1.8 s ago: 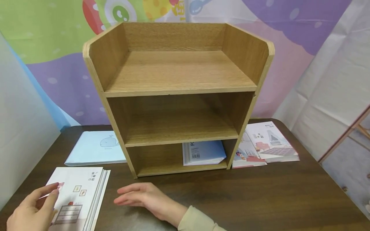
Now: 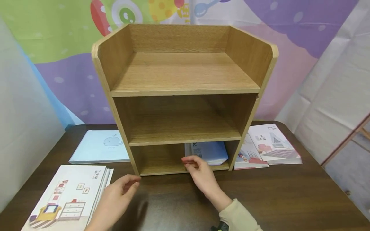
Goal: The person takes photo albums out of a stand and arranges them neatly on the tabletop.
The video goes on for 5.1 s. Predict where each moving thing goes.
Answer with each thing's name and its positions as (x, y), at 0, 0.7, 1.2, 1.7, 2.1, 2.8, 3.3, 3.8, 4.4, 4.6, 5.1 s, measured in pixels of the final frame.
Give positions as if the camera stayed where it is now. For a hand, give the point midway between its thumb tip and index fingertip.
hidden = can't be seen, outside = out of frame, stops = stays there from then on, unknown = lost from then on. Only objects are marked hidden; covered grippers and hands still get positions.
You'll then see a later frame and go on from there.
stack of blue Polaroid albums: (207, 151) (207, 151) (207, 151) (207, 151) (206, 152) (204, 152) (202, 153) (201, 154) (201, 156) (200, 158) (198, 160)
left hand: (141, 176) (162, 171) (173, 166) (181, 161) (186, 158) (187, 159) (186, 160) (186, 162) (184, 163) (184, 163) (182, 161)
right hand: (183, 159) (197, 156) (203, 152) (207, 152) (207, 152) (210, 151) (213, 150) (214, 154) (214, 157) (214, 158) (214, 163)

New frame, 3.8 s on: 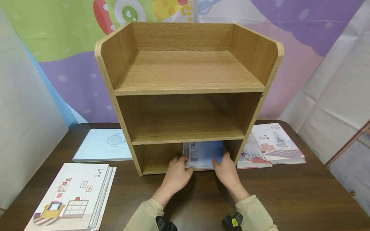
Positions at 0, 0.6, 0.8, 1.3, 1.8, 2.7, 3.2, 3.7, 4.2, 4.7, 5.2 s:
stack of blue Polaroid albums: (204, 153) (203, 156) (202, 157) (201, 159) (199, 162) (196, 164) (193, 164) (193, 166) (199, 170) (206, 181) (217, 191)
left hand: (188, 161) (187, 162) (187, 162) (184, 160) (182, 159) (179, 159) (177, 158) (178, 160) (180, 164) (186, 173) (194, 180)
right hand: (217, 153) (217, 157) (217, 158) (216, 162) (214, 164) (210, 158) (205, 160) (205, 160) (211, 163) (218, 173) (229, 182)

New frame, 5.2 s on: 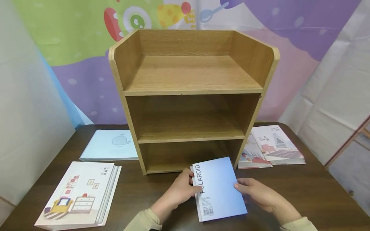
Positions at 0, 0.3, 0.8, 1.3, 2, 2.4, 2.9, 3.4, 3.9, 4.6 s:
stack of blue Polaroid albums: (219, 189) (229, 192) (239, 193) (246, 191) (254, 190) (259, 190) (264, 188) (267, 188) (270, 188) (267, 190)
left hand: (196, 179) (203, 183) (213, 185) (222, 187) (233, 190) (239, 189) (244, 188) (247, 189) (249, 190) (233, 186)
right hand: (230, 181) (238, 184) (247, 184) (251, 183) (260, 181) (265, 182) (269, 182) (271, 181) (275, 180) (262, 164)

